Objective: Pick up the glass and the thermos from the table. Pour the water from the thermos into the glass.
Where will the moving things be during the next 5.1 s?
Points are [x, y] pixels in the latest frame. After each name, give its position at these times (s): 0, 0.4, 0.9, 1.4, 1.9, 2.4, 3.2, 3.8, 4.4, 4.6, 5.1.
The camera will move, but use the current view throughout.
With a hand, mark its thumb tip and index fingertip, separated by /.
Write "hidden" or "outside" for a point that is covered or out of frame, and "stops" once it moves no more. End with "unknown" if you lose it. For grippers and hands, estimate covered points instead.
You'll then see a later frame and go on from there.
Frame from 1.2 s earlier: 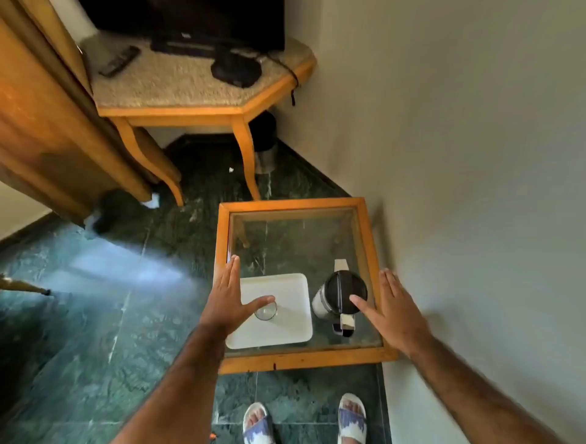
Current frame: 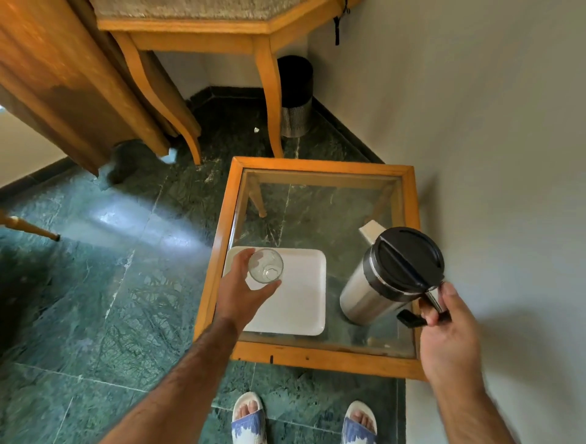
clear drinking glass: [266, 268] [260, 231] hidden hidden hidden hidden hidden hidden hidden hidden hidden
steel thermos with black lid: [389, 276] [435, 237] hidden hidden hidden hidden hidden hidden hidden hidden hidden
left hand: [281, 284]/[261, 254] [281, 254]/[253, 207] unknown
right hand: [445, 285]/[422, 297] [545, 199]/[527, 230] unknown

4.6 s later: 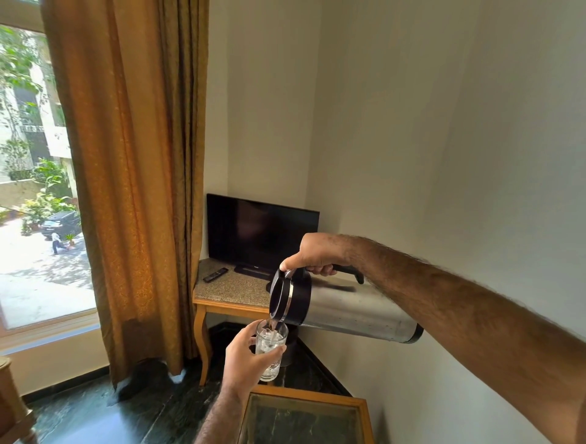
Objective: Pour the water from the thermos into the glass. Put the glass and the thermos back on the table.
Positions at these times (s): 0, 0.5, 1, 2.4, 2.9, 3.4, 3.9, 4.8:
clear drinking glass: [269, 350] [268, 350] [271, 347] [278, 352] [276, 402] outside outside outside
steel thermos with black lid: [343, 307] [341, 307] [342, 306] [327, 347] [339, 393] [338, 431] outside outside
left hand: [283, 350]/[268, 323] [283, 351]/[266, 325] [286, 349]/[269, 323] [290, 362]/[273, 337] [289, 415]/[275, 393] outside outside outside
right hand: [284, 266]/[302, 272] [282, 263]/[302, 271] [284, 264]/[303, 273] [345, 306]/[342, 321] [361, 388]/[354, 388] [361, 440]/[351, 439] outside outside

